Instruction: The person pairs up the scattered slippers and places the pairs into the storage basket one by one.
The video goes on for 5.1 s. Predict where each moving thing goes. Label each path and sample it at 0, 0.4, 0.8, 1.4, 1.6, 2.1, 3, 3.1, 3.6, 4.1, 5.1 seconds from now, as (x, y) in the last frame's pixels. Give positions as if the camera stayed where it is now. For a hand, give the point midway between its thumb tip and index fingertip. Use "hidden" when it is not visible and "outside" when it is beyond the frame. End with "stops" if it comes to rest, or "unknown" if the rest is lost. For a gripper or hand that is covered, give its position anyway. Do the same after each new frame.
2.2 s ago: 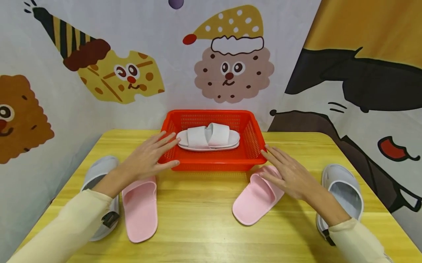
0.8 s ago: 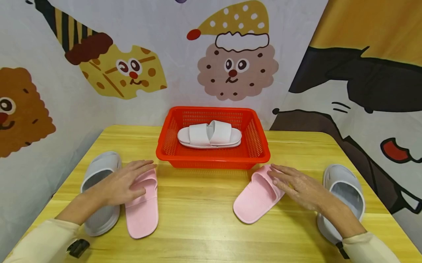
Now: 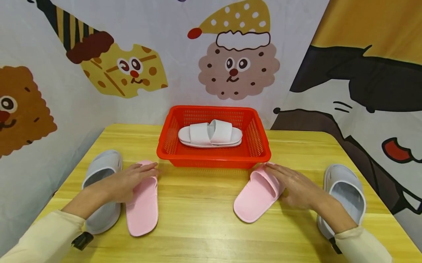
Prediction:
pink slipper: (142, 199) (152, 201) (152, 201) (152, 201) (152, 200) (153, 199) (161, 196) (162, 196) (168, 196) (173, 198) (185, 199)
pink slipper: (260, 193) (260, 195) (260, 195) (260, 195) (258, 195) (258, 195) (260, 195) (260, 195) (257, 196) (249, 200) (239, 198)
left hand: (147, 183) (158, 179) (149, 192) (153, 188) (153, 188) (153, 190) (156, 192) (156, 192) (163, 197) (167, 197) (184, 198)
right hand: (273, 184) (272, 187) (271, 187) (268, 189) (268, 190) (268, 193) (270, 193) (270, 193) (269, 194) (261, 197) (253, 196)

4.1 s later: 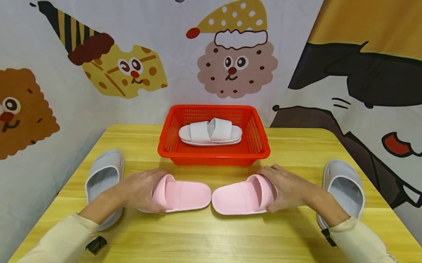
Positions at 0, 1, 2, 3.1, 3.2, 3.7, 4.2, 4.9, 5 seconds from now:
pink slipper: (174, 195) (186, 196) (186, 197) (191, 198) stops
pink slipper: (249, 196) (239, 194) (230, 197) (222, 197) (222, 197) (220, 198) stops
left hand: (168, 194) (184, 195) (191, 197) (197, 201) (197, 201) (200, 200) (201, 201) (198, 198) (198, 198)
right hand: (261, 193) (252, 192) (243, 194) (231, 196) (231, 197) (228, 197) stops

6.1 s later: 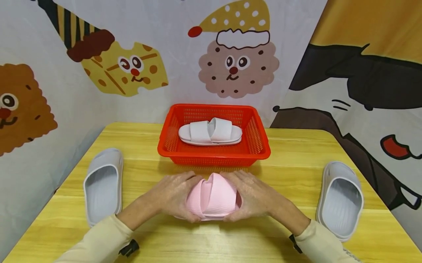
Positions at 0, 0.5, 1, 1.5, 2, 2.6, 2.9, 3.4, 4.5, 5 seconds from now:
pink slipper: (196, 199) (197, 200) (196, 200) (195, 201) (194, 202) (192, 199) (192, 200) (189, 197) (189, 188) (190, 170)
pink slipper: (217, 197) (217, 198) (218, 197) (218, 197) (218, 198) (217, 195) (217, 195) (215, 193) (216, 184) (217, 166)
left hand: (202, 200) (205, 201) (204, 201) (202, 201) (202, 203) (201, 200) (200, 200) (199, 197) (199, 185) (200, 168)
right hand: (223, 197) (222, 198) (224, 199) (225, 193) (239, 163) (257, 145) stops

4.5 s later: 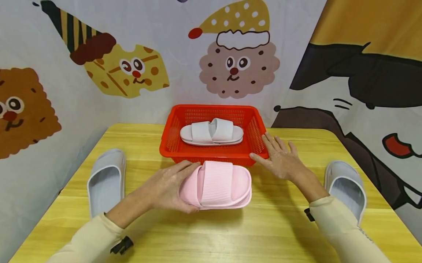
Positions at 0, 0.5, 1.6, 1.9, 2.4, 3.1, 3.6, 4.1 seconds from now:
pink slipper: (191, 188) (192, 170) (192, 149) (192, 146) (196, 137) (203, 135) (207, 141) (209, 145)
pink slipper: (217, 184) (218, 166) (215, 142) (215, 140) (217, 131) (222, 129) (224, 138) (226, 144)
left hand: (201, 185) (201, 168) (198, 148) (199, 145) (202, 135) (208, 133) (210, 139) (211, 142)

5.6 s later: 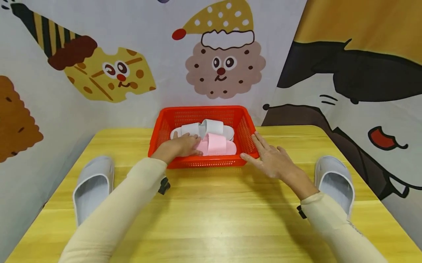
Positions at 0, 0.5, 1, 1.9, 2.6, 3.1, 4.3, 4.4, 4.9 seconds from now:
pink slipper: (203, 147) (201, 145) (192, 146) stops
gray closed-toe slipper: (93, 194) (93, 194) (93, 194) (93, 194) (93, 194) (93, 194) (97, 196) (98, 196) (107, 195)
gray closed-toe slipper: (334, 192) (334, 192) (334, 192) (334, 192) (334, 192) (334, 192) (328, 195) (328, 196) (322, 193)
left hand: (202, 146) (205, 143) (206, 141) (173, 165) (143, 173) (120, 168) (98, 168) stops

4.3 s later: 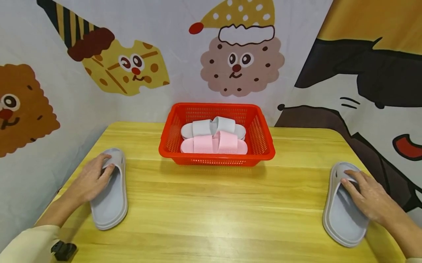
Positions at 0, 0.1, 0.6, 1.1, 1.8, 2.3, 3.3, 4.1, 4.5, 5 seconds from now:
gray closed-toe slipper: (109, 189) (110, 189) (118, 188) (122, 186) (128, 184) (132, 184) stops
gray closed-toe slipper: (346, 205) (346, 205) (339, 202) (337, 199) (333, 197) (330, 197) (322, 193) stops
left hand: (111, 161) (112, 161) (112, 163) (115, 162) (117, 165) (118, 166) (119, 178) (124, 179) (122, 180) (120, 183)
right hand: (348, 176) (349, 176) (349, 176) (351, 174) (347, 175) (344, 176) (344, 186) (339, 193) stops

